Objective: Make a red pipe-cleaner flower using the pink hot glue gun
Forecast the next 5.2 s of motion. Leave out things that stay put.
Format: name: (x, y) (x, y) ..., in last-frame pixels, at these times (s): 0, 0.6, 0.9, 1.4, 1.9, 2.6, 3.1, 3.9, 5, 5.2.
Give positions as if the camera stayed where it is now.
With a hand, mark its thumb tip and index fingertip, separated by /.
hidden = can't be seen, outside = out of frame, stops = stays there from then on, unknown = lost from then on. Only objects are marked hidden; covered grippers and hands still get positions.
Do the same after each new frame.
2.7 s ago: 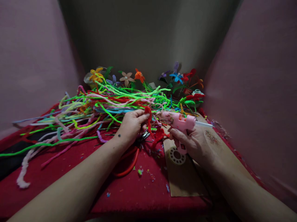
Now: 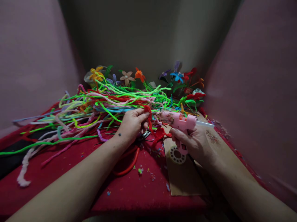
right hand: (171, 130)/(178, 139) (171, 131)/(169, 132) (170, 132)/(164, 122) (170, 132)/(169, 136) (170, 131)/(173, 139) (172, 130)/(174, 137) (171, 131)/(176, 139) (172, 131)/(178, 140) (172, 131)/(169, 134) (170, 133)/(168, 136)

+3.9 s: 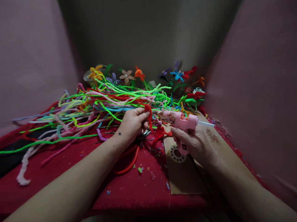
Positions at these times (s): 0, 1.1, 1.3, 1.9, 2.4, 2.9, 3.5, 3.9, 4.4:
pink hot glue gun: (181, 122) (179, 124) (179, 124) (181, 124) (202, 137) (213, 144) (222, 150) stops
red pipe-cleaner petal: (168, 134) (168, 134) (168, 134) (168, 134) (168, 134) (168, 134) (169, 130) (172, 112) (171, 115)
left hand: (152, 113)/(151, 117) (151, 113)/(150, 116) (151, 113)/(150, 116) (150, 111)/(149, 115) (149, 111)/(147, 115) (149, 112)/(148, 116) (150, 112)/(148, 115) (154, 114)/(151, 118) (158, 116)/(157, 120)
right hand: (172, 129)/(178, 139) (172, 130)/(169, 133) (170, 131)/(168, 135) (170, 130)/(163, 115) (200, 142)/(199, 133) (216, 148)/(212, 136) (177, 127)/(175, 129) (172, 114)/(168, 115) (166, 120)/(168, 118)

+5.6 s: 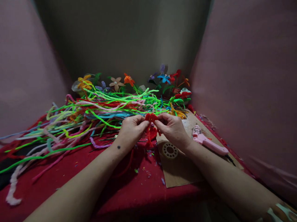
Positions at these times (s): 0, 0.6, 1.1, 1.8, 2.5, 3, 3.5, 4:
red pipe-cleaner petal: (154, 119) (152, 119) (151, 119) (152, 119) (153, 123) stops
left hand: (150, 123)/(149, 127) (150, 122)/(148, 129) (150, 122)/(148, 128) (150, 122)/(152, 122) (149, 120)/(149, 119) (147, 119)/(148, 119) (148, 121)/(149, 121) (149, 121)/(149, 122)
right hand: (155, 121)/(154, 123) (154, 123)/(152, 124) (153, 122)/(147, 123) (150, 124)/(151, 135) (152, 127)/(156, 135) (152, 123)/(155, 121) (152, 128)/(155, 127) (153, 131)/(155, 130)

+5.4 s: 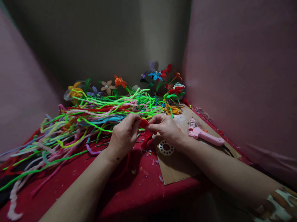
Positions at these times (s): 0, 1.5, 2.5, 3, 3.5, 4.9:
left hand: (141, 123)/(142, 123) (140, 122)/(138, 118) (136, 120)/(136, 121) (136, 120)/(137, 121) (140, 120)/(137, 114) (147, 127)/(145, 130)
right hand: (147, 127)/(150, 126) (153, 123)/(151, 112) (158, 109)/(160, 120) (149, 121)/(149, 120) (147, 126)/(150, 125) (147, 127)/(150, 125)

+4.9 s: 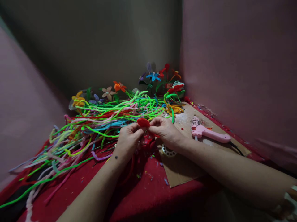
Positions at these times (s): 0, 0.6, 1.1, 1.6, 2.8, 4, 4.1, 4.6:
red pipe-cleaner petal: (145, 123) (148, 122) (147, 120) (147, 120) (146, 122) (147, 117) stops
left hand: (148, 130)/(147, 133) (143, 122)/(139, 121) (141, 125)/(138, 122) (139, 128)/(138, 122) (141, 125)/(140, 124) (148, 125)/(149, 128) (147, 125)/(149, 129) (147, 127)/(148, 128)
right hand: (148, 129)/(151, 128) (153, 124)/(154, 126) (154, 123)/(154, 127) (154, 122)/(154, 128) (153, 126)/(151, 129) (147, 125)/(154, 123) (147, 125)/(153, 123) (145, 130)/(151, 124)

